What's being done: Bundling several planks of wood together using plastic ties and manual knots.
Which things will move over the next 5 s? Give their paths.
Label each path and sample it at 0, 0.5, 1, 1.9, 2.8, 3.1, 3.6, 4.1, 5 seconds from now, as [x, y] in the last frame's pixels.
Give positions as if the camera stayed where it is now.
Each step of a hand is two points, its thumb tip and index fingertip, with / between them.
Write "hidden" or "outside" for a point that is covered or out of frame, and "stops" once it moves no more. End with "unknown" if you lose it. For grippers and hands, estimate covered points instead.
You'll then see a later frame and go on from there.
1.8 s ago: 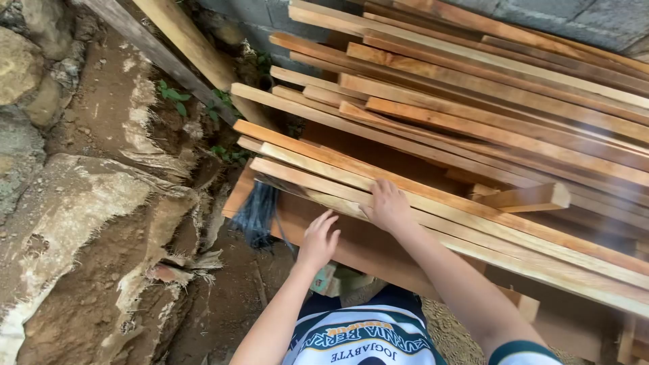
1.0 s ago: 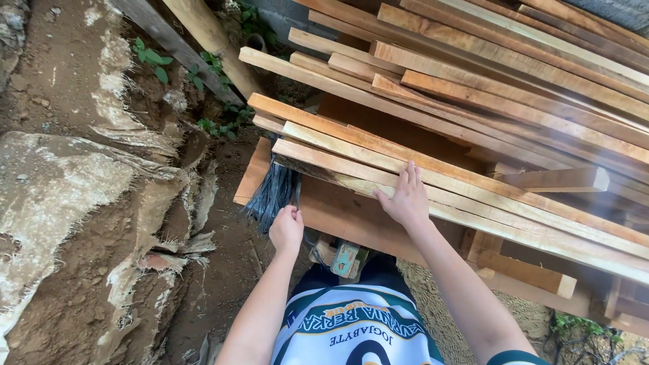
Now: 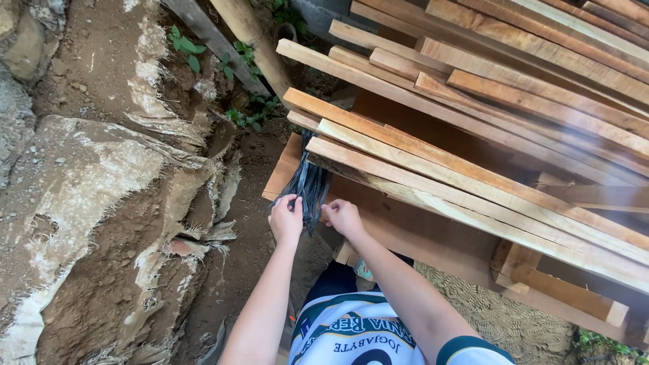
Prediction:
black plastic tie strip: [323, 195] [303, 191] [338, 175] [365, 156] [433, 199] [451, 216] [508, 224] [505, 203] [437, 239]
left hand: [301, 200]/[297, 199] [304, 216]/[311, 217] [307, 208]/[309, 205] [382, 171]/[383, 165] [380, 184]/[372, 171] [385, 188]/[384, 186] [398, 218]/[403, 223] [414, 216]/[429, 211] [437, 229]/[444, 227]
right hand: [324, 210]/[328, 212] [314, 202]/[309, 210] [351, 192]/[348, 194] [378, 211]/[371, 208] [443, 165]/[432, 163] [459, 172]/[451, 161] [491, 173]/[488, 173] [490, 162]/[479, 182] [515, 193]/[498, 179]

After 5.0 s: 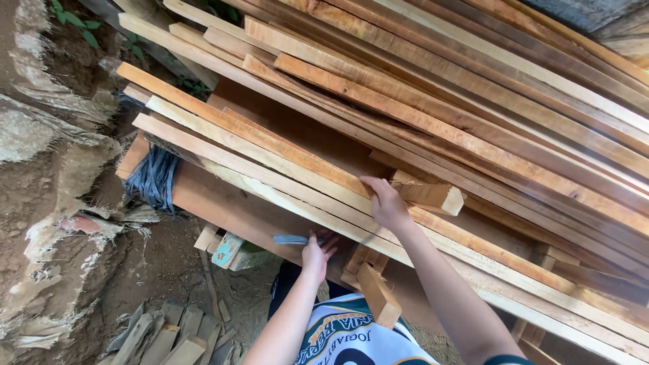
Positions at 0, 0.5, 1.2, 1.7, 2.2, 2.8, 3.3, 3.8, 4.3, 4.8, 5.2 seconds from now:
black plastic tie strip: [299, 239] [333, 240] [314, 239] [318, 239] [337, 218] [334, 210] [343, 203] [338, 178] [357, 174] [339, 171] [347, 177]
left hand: [310, 229]/[324, 229] [308, 242]/[324, 240] [284, 246]/[303, 245] [308, 243]/[317, 260] [346, 220]/[346, 243] [357, 165]/[343, 179] [357, 188]/[342, 180] [335, 181]/[339, 177] [354, 191]/[360, 182] [348, 180]/[355, 186] [364, 185]/[354, 193]
right hand: [379, 196]/[359, 180] [396, 196]/[383, 185] [375, 179]/[375, 179] [365, 177]/[349, 176] [360, 164]/[352, 182] [344, 196]/[341, 199] [354, 177]/[351, 184] [356, 176]/[351, 183] [360, 171]/[354, 179] [347, 185]/[343, 181] [349, 182]/[347, 185]

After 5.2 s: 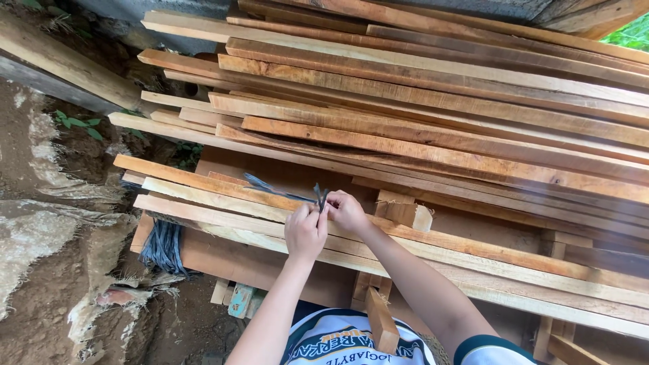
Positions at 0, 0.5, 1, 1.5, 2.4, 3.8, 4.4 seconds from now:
black plastic tie strip: [316, 202] [315, 226] [317, 224] [313, 223] [315, 220] [322, 212] [321, 205]
left hand: [329, 208]/[323, 217] [329, 186]/[320, 195] [323, 204]/[320, 204] [319, 209]/[321, 208] [319, 202]/[316, 209] [313, 205]/[310, 226] [318, 220]/[323, 237]
right hand: [321, 206]/[321, 208] [323, 205]/[323, 208] [324, 193]/[324, 201] [330, 206]/[322, 204] [323, 196]/[321, 202] [331, 180]/[325, 185] [321, 187]/[322, 189]

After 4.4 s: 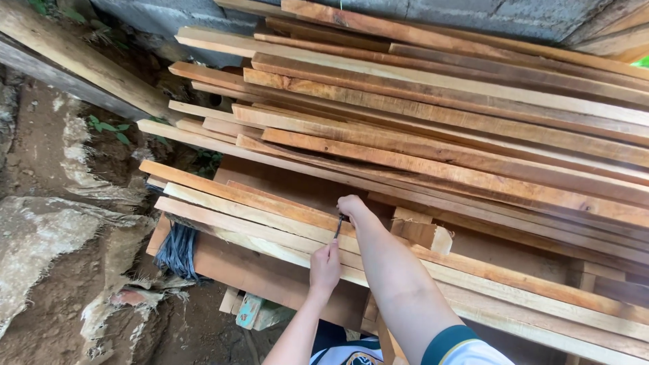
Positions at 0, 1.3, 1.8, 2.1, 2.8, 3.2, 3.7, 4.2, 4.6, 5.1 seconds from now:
left hand: [335, 244]/[339, 260] [335, 233]/[337, 247] [334, 237]/[336, 248] [335, 233]/[338, 249] [337, 229]/[341, 245] [334, 231]/[340, 244] [335, 232]/[340, 245] stops
right hand: [340, 208]/[341, 211] [350, 199]/[341, 202] [347, 197]/[340, 201] [346, 199]/[340, 202] [347, 198]/[341, 202] [343, 198]/[336, 203] [342, 213]/[346, 221] [340, 209]/[336, 217] [341, 202]/[337, 202] [338, 219]/[338, 220]

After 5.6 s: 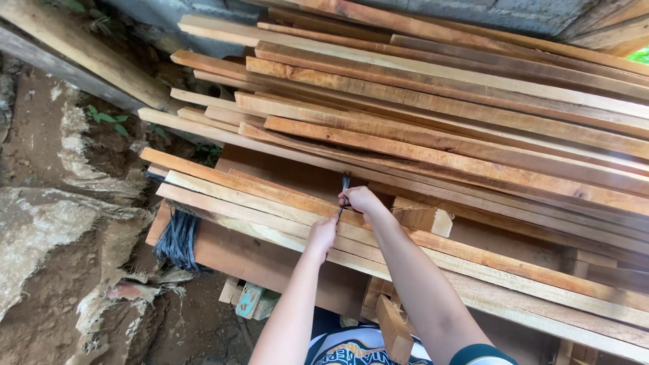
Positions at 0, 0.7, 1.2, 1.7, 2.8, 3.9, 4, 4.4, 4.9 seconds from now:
left hand: [335, 217]/[336, 232] [342, 219]/[343, 232] [342, 211]/[345, 224] [340, 217]/[346, 229] [294, 224]/[307, 231] [334, 207]/[337, 203] [332, 205]/[333, 203] [341, 204]/[338, 204] [334, 203]/[333, 201]

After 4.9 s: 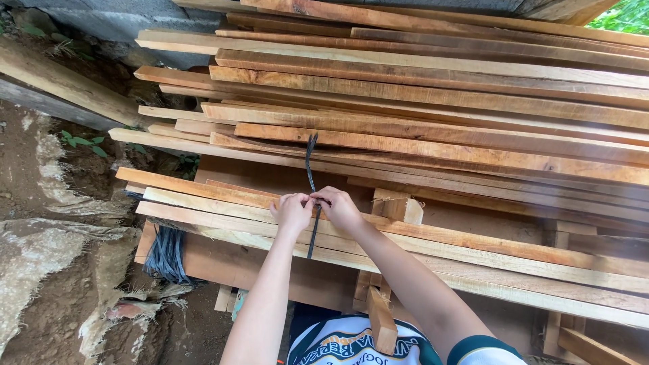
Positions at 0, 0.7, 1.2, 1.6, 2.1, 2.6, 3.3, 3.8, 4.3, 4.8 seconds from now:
left hand: [311, 202]/[311, 201] [318, 202]/[317, 201] [315, 207]/[316, 204] [302, 198]/[302, 198] [317, 196]/[308, 194] [325, 205]/[323, 205] [322, 204]/[321, 204] [319, 202]/[319, 201] [325, 202]/[324, 203] [297, 220]/[272, 211]
right hand: [319, 201]/[311, 196] [327, 209]/[322, 209] [324, 208]/[323, 208] [331, 214]/[329, 215] [320, 193]/[319, 196] [322, 182]/[319, 191] [333, 196]/[331, 196] [326, 202]/[325, 192] [316, 185]/[312, 190] [326, 212]/[336, 209]

